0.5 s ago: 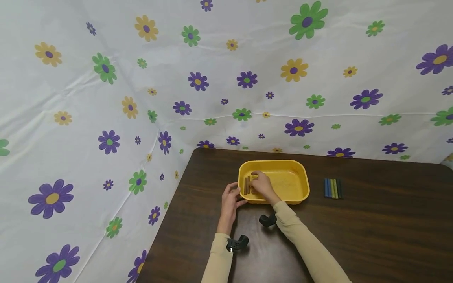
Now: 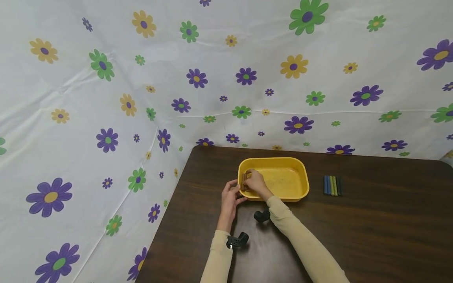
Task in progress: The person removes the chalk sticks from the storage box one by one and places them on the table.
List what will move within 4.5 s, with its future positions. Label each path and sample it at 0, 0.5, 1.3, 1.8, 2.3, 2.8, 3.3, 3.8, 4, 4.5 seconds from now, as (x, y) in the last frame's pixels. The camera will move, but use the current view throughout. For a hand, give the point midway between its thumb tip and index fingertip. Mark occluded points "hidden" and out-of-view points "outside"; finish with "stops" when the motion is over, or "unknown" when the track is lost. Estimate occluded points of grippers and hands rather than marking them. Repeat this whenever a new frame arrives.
brown chalk stick: (248, 180) (247, 180) (251, 177) (261, 174) (276, 172) (291, 170) (304, 170) (323, 174) (330, 176) (346, 181)
right hand: (245, 179) (245, 179) (250, 174) (261, 170) (278, 166) (293, 163) (306, 163) (325, 167) (331, 169) (348, 174)

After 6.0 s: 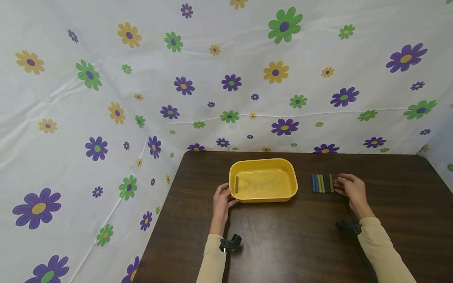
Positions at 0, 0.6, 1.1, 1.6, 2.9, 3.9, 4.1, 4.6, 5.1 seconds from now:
right hand: (340, 177) (332, 168) (313, 165) (289, 169) (252, 174) (239, 177) (238, 177) stops

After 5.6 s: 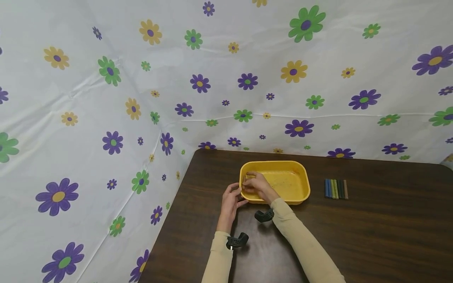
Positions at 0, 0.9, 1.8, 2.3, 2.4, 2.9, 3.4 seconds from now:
brown chalk stick: (246, 182) (261, 174) (291, 174) (307, 176) (310, 176) (328, 180) (342, 185)
right hand: (245, 179) (262, 169) (292, 168) (307, 171) (310, 171) (329, 174) (346, 180)

